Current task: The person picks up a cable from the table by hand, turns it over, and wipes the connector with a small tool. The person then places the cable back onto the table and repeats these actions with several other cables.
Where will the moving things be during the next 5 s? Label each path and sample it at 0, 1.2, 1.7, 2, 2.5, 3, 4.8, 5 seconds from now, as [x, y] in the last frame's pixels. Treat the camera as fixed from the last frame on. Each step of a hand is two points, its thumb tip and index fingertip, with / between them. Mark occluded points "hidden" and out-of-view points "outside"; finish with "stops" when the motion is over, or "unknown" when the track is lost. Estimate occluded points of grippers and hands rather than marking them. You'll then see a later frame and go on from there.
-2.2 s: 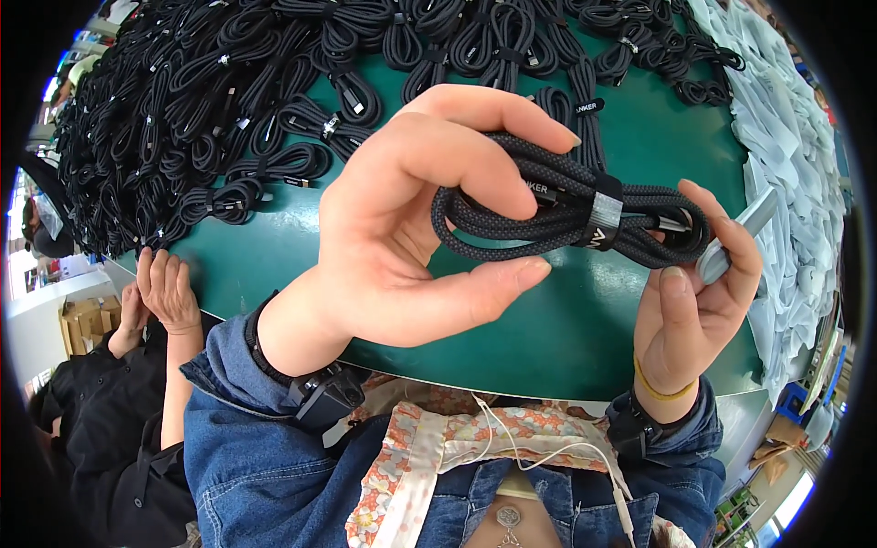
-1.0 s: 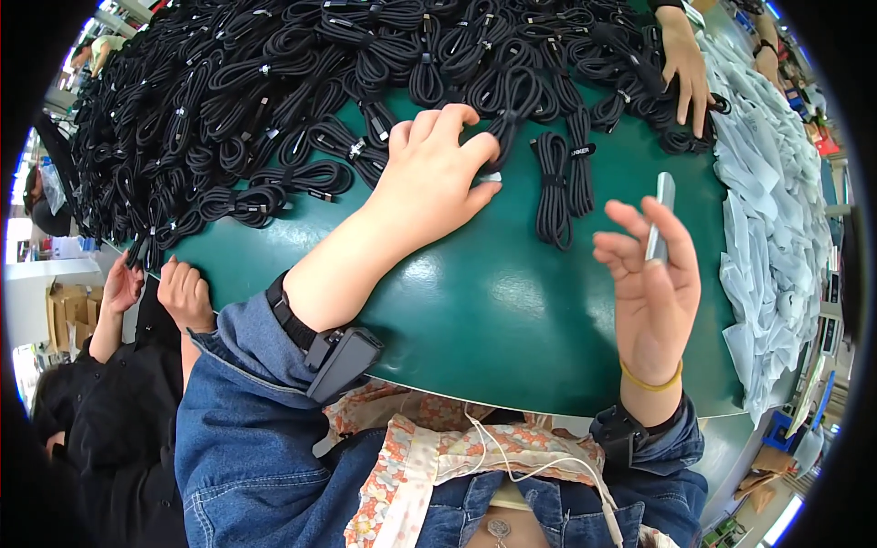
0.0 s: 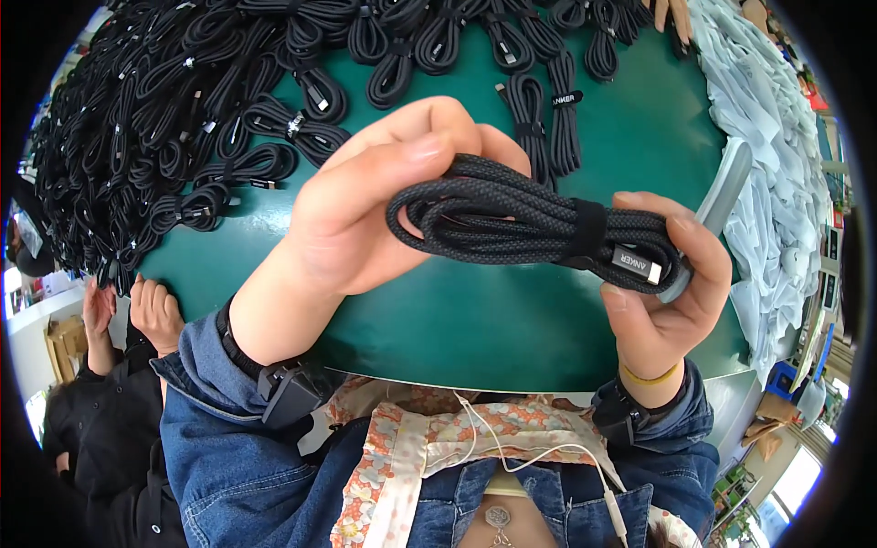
small grey flat tool: [713, 216] [647, 201] [649, 186] [676, 194] [643, 182] [568, 235] [681, 197] [524, 276]
coiled black cable: [541, 226] [515, 258] hidden hidden hidden hidden hidden hidden
coiled black cable: [397, 60] [397, 60] [382, 69] [471, 168] [544, 213] [517, 213] [525, 235] [485, 383]
left hand: [429, 111]/[446, 173] [373, 64]/[356, 53] [385, 78]/[370, 67] [362, 54]/[409, 86] [411, 108]/[489, 181] [478, 165]/[504, 174] [480, 265]/[488, 173] [308, 48]/[324, 38]
right hand: [601, 286]/[676, 217] [596, 301]/[619, 205] [609, 243]/[620, 152] [628, 253]/[653, 165] [637, 249]/[629, 195] [579, 266]/[557, 249] [604, 301]/[669, 210] [547, 387]/[535, 323]

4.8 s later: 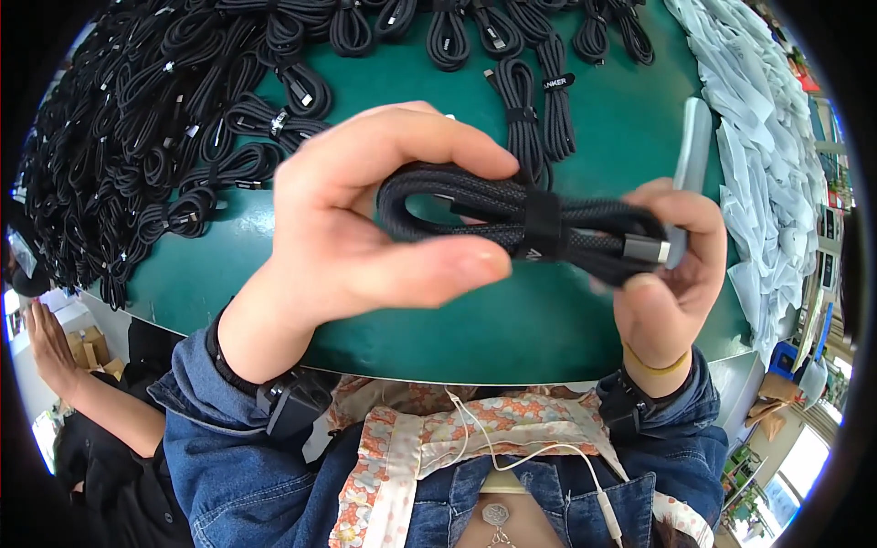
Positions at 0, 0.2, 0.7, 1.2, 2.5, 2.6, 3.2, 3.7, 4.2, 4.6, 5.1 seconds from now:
small grey flat tool: [687, 178] [526, 266] [678, 159] [658, 159] [646, 191] [632, 187] [557, 233] [647, 159] [628, 160] [653, 164] [668, 154]
coiled black cable: [528, 223] [492, 380] hidden hidden hidden hidden hidden hidden hidden hidden hidden
coiled black cable: [297, 78] [297, 78] [321, 90] [405, 78] [489, 213] [491, 215] [466, 314] hidden hidden hidden hidden
coiled black cable: [447, 27] [447, 27] [447, 27] [447, 27] [447, 27] [447, 27] [447, 27] [447, 27] [460, 35] [465, 101] [559, 180]
left hand: [484, 257]/[486, 158] [289, 38]/[306, 29] [336, 87]/[294, 66] [358, 86]/[375, 54] [466, 295]/[495, 157] [473, 302]/[504, 174] [257, 138]/[382, 54] [431, 118]/[445, 58] [452, 113]/[454, 57] [457, 114]/[450, 93] [418, 113]/[489, 131]
right hand: [612, 289]/[675, 192] [556, 381]/[541, 315] [702, 204]/[673, 113] [657, 220]/[646, 131] [559, 272]/[618, 198] [554, 268]/[601, 199] [535, 342]/[537, 282] [610, 197]/[647, 113] [588, 212]/[593, 143] [609, 209]/[616, 148] [635, 230]/[636, 176]

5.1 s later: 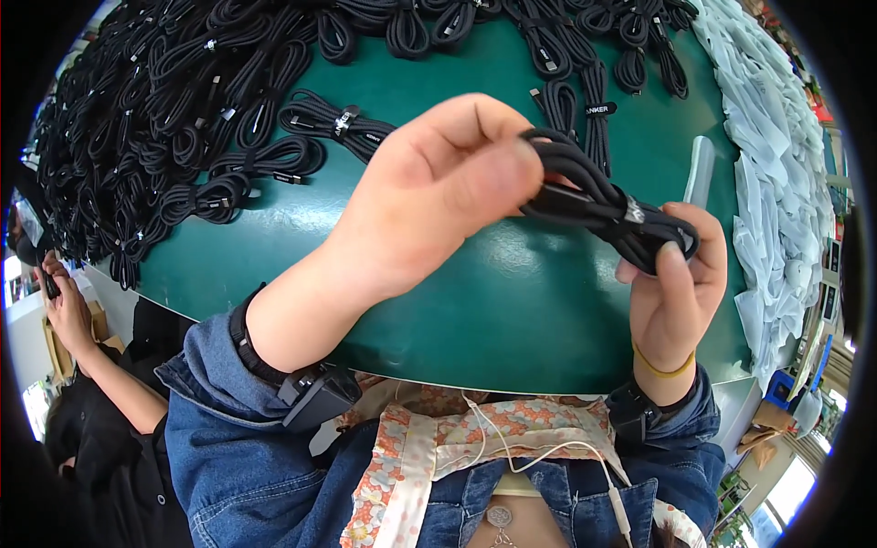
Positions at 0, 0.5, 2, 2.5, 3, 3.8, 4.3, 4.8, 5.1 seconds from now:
small grey flat tool: [696, 189] [663, 184] [670, 203] [657, 207] [672, 209] [584, 230] [706, 198] [684, 197] [691, 194]
coiled black cable: [606, 205] [606, 210] [636, 42] hidden hidden hidden hidden hidden hidden
coiled black cable: [343, 123] [343, 123] [350, 117] [518, 197] [520, 221] [512, 315] hidden hidden hidden
coiled black cable: hidden hidden hidden hidden hidden hidden [310, 79] [487, 114] [572, 223]
left hand: [505, 133]/[548, 153] [529, 175]/[564, 168] [337, 132]/[365, 86] [512, 226]/[520, 121] [541, 306]/[553, 177] [342, 32]/[337, 9] [330, 99]/[304, 59] [428, 150]/[444, 70] [483, 250]/[522, 173]
right hand: [661, 254]/[666, 206] [678, 236]/[659, 202] [655, 235]/[660, 156] [593, 315]/[617, 196] [590, 297]/[626, 210] [573, 336]/[573, 284] [677, 238]/[701, 153] [633, 264]/[664, 170] [620, 287]/[653, 190]

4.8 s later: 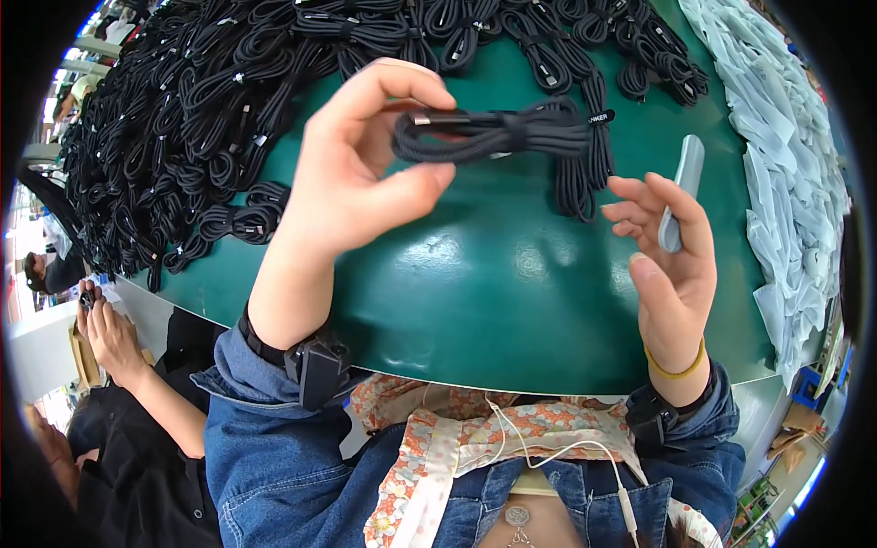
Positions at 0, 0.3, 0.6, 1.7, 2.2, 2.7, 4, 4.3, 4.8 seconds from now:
small grey flat tool: [681, 193] [687, 189] [684, 194] [660, 198] [655, 199] [688, 267] [674, 160] [640, 248] [666, 214]
coiled black cable: [493, 134] [575, 225] [572, 229] [570, 232] [575, 234] [556, 365] hidden hidden hidden
coiled black cable: [599, 122] [599, 122] [599, 122] [599, 122] [599, 122] [599, 122] [612, 141] [532, 200] [564, 234]
left hand: [445, 169]/[453, 98] [496, 254]/[522, 184] [491, 267]/[525, 188] [495, 157]/[496, 214] [504, 164]/[495, 227] [458, 389]/[455, 336] [511, 177]/[514, 193] [552, 226]/[554, 206] [507, 233]/[541, 195]
right hand: [638, 261]/[661, 169] [627, 283]/[652, 189] [621, 291]/[648, 205] [652, 300]/[638, 221] [665, 291]/[638, 212] [629, 442]/[657, 330] [613, 218]/[637, 202] [579, 291]/[587, 301] [579, 293]/[611, 237]

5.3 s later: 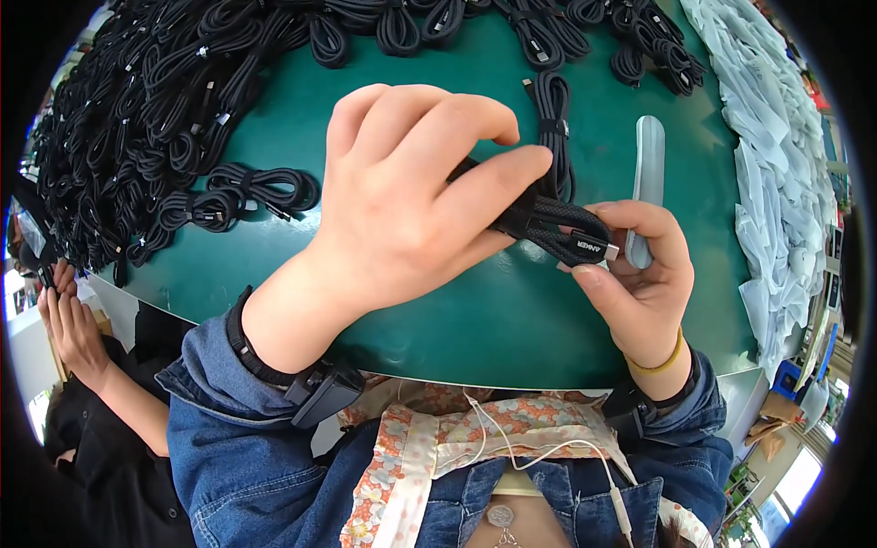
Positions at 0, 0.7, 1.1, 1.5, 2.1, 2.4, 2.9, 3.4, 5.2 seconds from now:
small grey flat tool: [645, 190] [649, 193] [551, 242] [698, 163] [685, 166] [633, 176] [687, 172] [659, 174] [709, 175]
coiled black cable: [532, 216] [545, 252] [573, 336] hidden hidden hidden hidden hidden hidden
coiled black cable: [552, 132] [552, 132] [552, 132] [556, 136] [547, 197] [548, 243] [564, 204] [561, 210] hidden
left hand: [483, 205]/[532, 149] [509, 274]/[514, 199] [494, 195]/[551, 155] [491, 206]/[556, 173] [515, 238]/[519, 218] [521, 265]/[527, 240] [528, 244]/[533, 148] [521, 201]/[527, 158] [442, 107]/[451, 69]
right hand: [575, 276]/[600, 210] [585, 287]/[623, 201] [559, 324]/[552, 297] [724, 186]/[696, 128] [619, 225]/[649, 155] [588, 267]/[601, 188] [614, 275]/[654, 184] [646, 241]/[642, 194] [684, 210]/[682, 157]

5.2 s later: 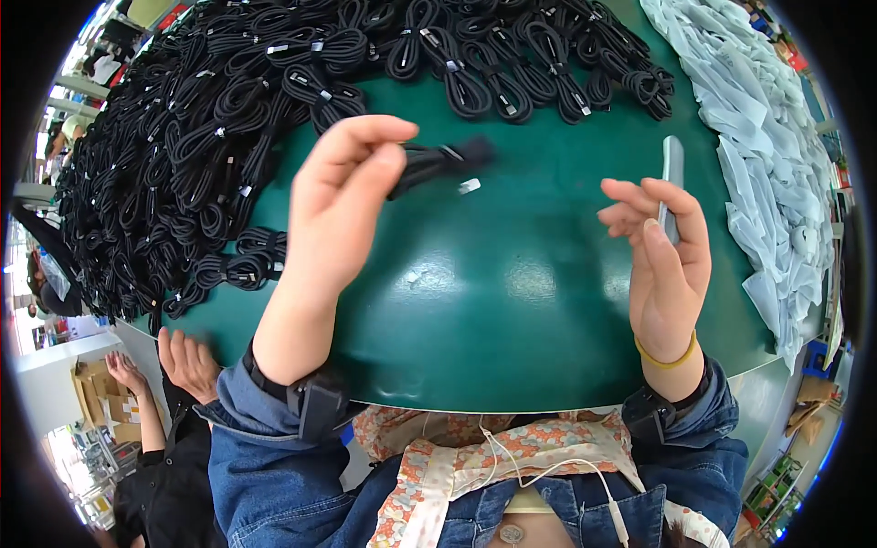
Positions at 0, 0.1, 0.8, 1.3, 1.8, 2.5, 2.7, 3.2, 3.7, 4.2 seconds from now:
small grey flat tool: [670, 189] [664, 186] [621, 198] [646, 193] [595, 203] [632, 178] [619, 185] [626, 194] [640, 200] [595, 214]
coiled black cable: [432, 162] [486, 225] [535, 247] [543, 227] [531, 253] hidden hidden hidden hidden hidden
coiled black cable: hidden hidden hidden hidden hidden hidden [215, 140] [256, 105] [532, 275] [523, 286]
left hand: [426, 176]/[429, 140] [377, 162]/[399, 134] [443, 255]/[458, 148] [470, 231]/[480, 158] [512, 274]/[523, 224] [274, 126]/[247, 100] [231, 153]/[214, 137] [270, 137]/[237, 114] [505, 273]/[514, 284] [465, 224]/[513, 291]
right hand: [651, 228]/[643, 178] [636, 243]/[639, 179] [634, 290]/[619, 221] [620, 281]/[632, 215] [604, 251]/[594, 203] [635, 200]/[615, 155] [612, 215]/[592, 173] [616, 237]/[599, 201] [636, 275]/[618, 207] [626, 246]/[596, 224]

